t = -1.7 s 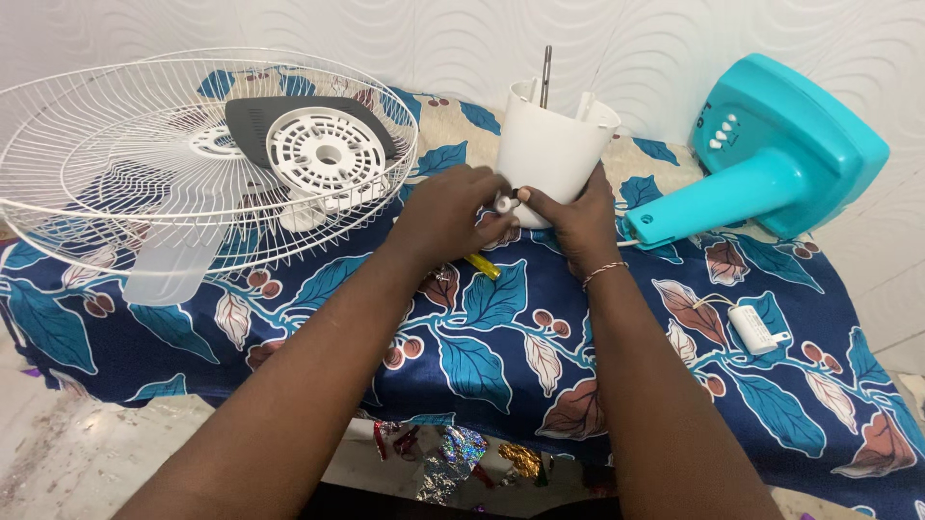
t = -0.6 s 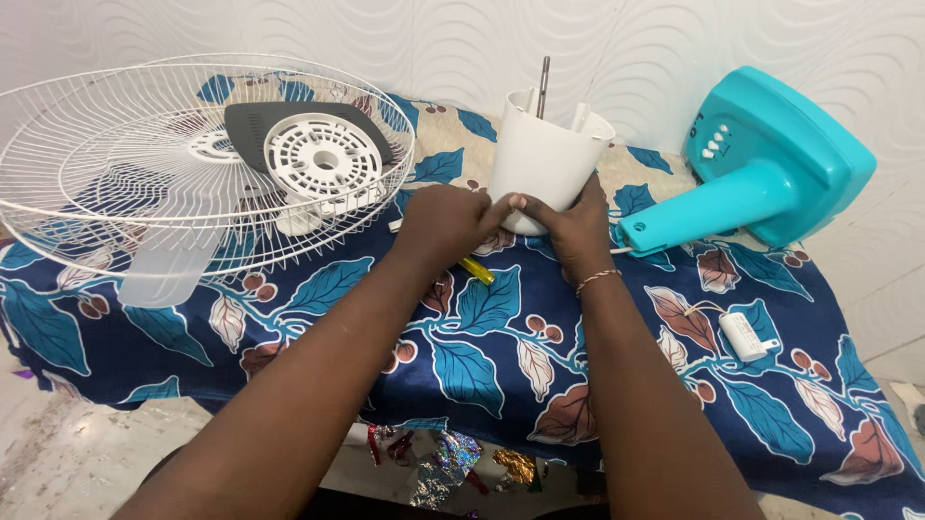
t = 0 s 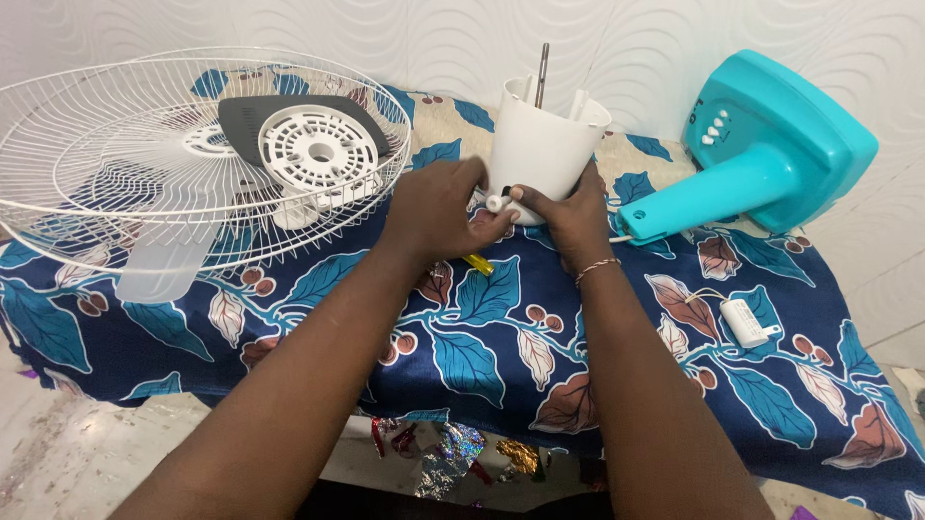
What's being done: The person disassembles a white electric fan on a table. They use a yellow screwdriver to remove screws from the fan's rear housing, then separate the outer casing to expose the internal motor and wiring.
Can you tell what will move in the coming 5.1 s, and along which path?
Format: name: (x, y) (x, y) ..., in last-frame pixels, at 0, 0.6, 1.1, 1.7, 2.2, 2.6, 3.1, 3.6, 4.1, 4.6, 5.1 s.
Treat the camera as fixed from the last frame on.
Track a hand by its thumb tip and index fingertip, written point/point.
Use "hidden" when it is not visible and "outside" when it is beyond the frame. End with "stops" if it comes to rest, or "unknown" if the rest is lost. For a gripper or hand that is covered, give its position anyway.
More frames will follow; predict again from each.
left hand: (507, 214)/(480, 196) (503, 216)/(484, 197) (505, 211)/(480, 195) (496, 215)/(490, 192) (505, 208)/(476, 197) (507, 197)/(481, 204) (507, 216)/(494, 193) (511, 201)/(480, 124) (517, 213)/(511, 135) (523, 215)/(502, 141) (526, 216)/(500, 142)
right hand: (512, 191)/(553, 152) (513, 190)/(552, 148) (509, 192)/(552, 152) (511, 191)/(550, 153) (512, 189)/(557, 151) (508, 190)/(557, 154) (511, 190)/(557, 151) (524, 194)/(553, 144) (534, 206)/(540, 150) (548, 202)/(540, 158) (566, 206)/(552, 161)

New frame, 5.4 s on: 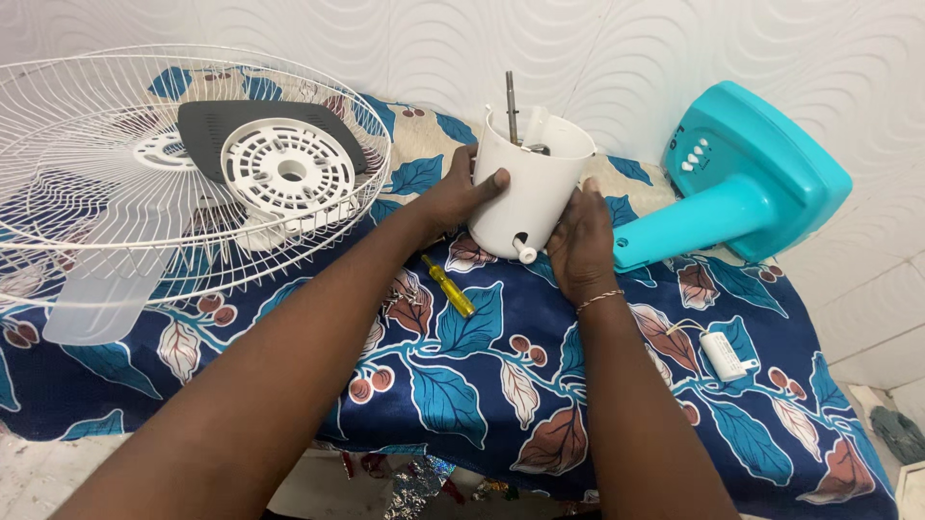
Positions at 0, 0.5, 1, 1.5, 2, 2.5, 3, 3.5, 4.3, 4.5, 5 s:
left hand: (514, 175)/(484, 145) (479, 124)/(516, 149) (461, 116)/(508, 144) (464, 125)/(506, 140) (503, 180)/(515, 148) (519, 209)/(505, 159) (521, 202)/(486, 159) (521, 199)/(483, 151) (523, 205)/(474, 152) (523, 204)/(478, 149) (524, 206)/(480, 145)
right hand: (595, 181)/(543, 169) (588, 176)/(549, 165) (587, 177)/(553, 167) (585, 177)/(540, 169) (594, 176)/(554, 169) (578, 185)/(581, 198) (553, 233)/(569, 240) (559, 234)/(578, 230) (570, 228)/(574, 238) (574, 223)/(573, 246) (571, 223)/(579, 247)

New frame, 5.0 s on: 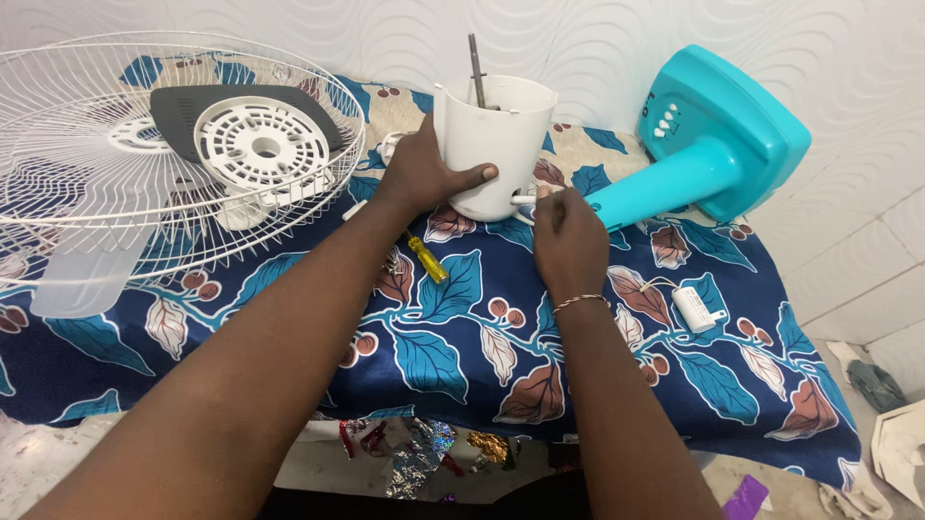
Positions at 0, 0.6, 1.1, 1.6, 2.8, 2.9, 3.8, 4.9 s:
left hand: (496, 175)/(451, 120) (494, 175)/(453, 119) (490, 171)/(443, 119) (496, 179)/(445, 118) (492, 177)/(447, 125) (492, 178)/(448, 124) (493, 182)/(448, 125) (506, 191)/(528, 157)
right hand: (542, 189)/(551, 212) (531, 190)/(551, 190) (554, 181)/(542, 208) (539, 188)/(543, 214) (537, 196)/(546, 195) (564, 189)/(557, 210) (551, 187)/(546, 215) (556, 183)/(533, 211)

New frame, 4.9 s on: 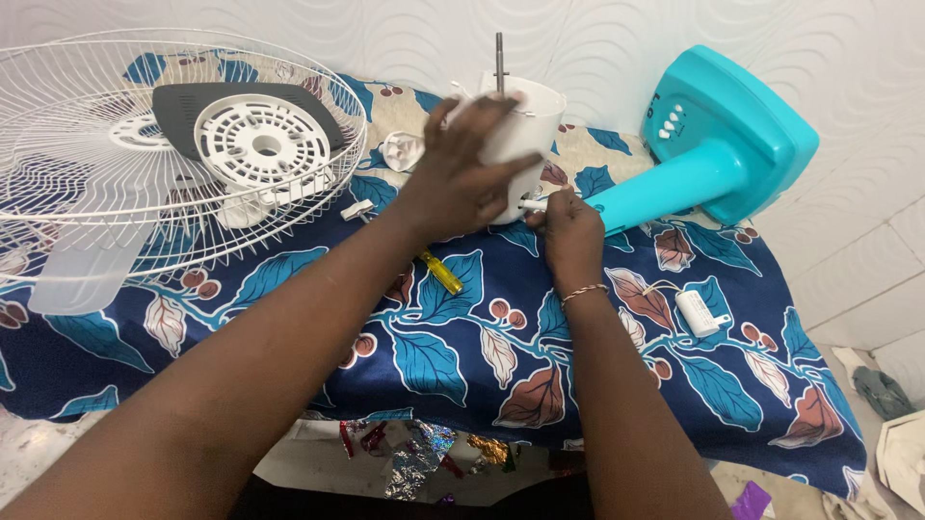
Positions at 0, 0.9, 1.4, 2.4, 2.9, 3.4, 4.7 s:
white fan motor housing: (512, 149) (514, 140) (508, 135) (525, 138) (534, 138) (540, 147) (542, 165)
left hand: (510, 192)/(533, 158) (506, 205)/(525, 191) (513, 195)/(523, 182) (517, 213)/(540, 182) (530, 198)/(544, 173) (542, 189)/(555, 166) (556, 178)/(549, 125)
right hand: (561, 184)/(537, 213) (545, 186)/(551, 209) (541, 182)/(545, 177) (564, 173)/(549, 189) (568, 172)/(566, 172) (584, 197)/(578, 167) (583, 195)/(591, 181)

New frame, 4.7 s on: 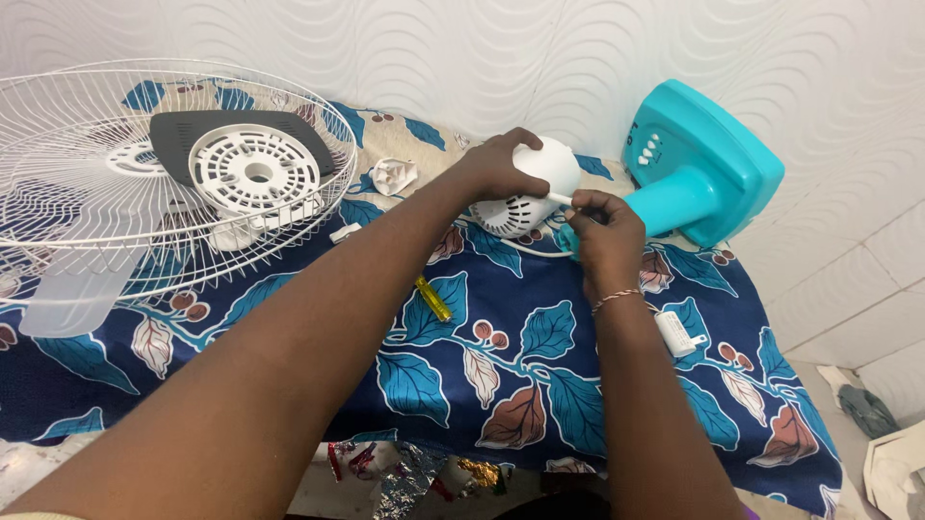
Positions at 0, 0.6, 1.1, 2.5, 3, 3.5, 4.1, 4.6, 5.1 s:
right hand: (566, 213)/(574, 199) (573, 199)/(577, 193) (575, 193)/(573, 214) (586, 184)/(576, 206) (584, 182)/(574, 208) (591, 181)/(587, 191) (588, 183)/(574, 201) (589, 180)/(582, 178) (590, 181)/(580, 186)

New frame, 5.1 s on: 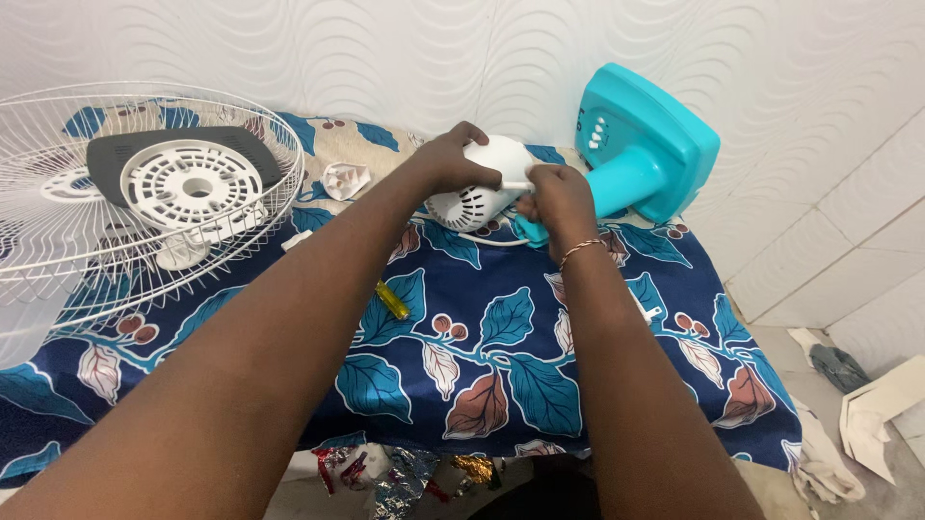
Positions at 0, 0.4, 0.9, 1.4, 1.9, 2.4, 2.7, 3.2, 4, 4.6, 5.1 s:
left hand: (493, 186)/(480, 140) (491, 186)/(478, 141) (493, 186)/(481, 142) (491, 185)/(479, 140) (491, 188)/(478, 142) (490, 187)/(478, 142) (492, 178)/(473, 137) (498, 161)/(439, 145) (485, 160)/(463, 162) (485, 164)/(463, 164) (490, 173)/(462, 134)
right hand: (534, 170)/(528, 176) (523, 193)/(526, 179) (525, 184)/(528, 176) (542, 169)/(530, 187) (518, 195)/(518, 179) (525, 192)/(526, 182) (525, 190)/(525, 177) (523, 188)/(523, 177) (511, 178)/(516, 173) (518, 183)/(522, 171) (528, 181)/(531, 201)

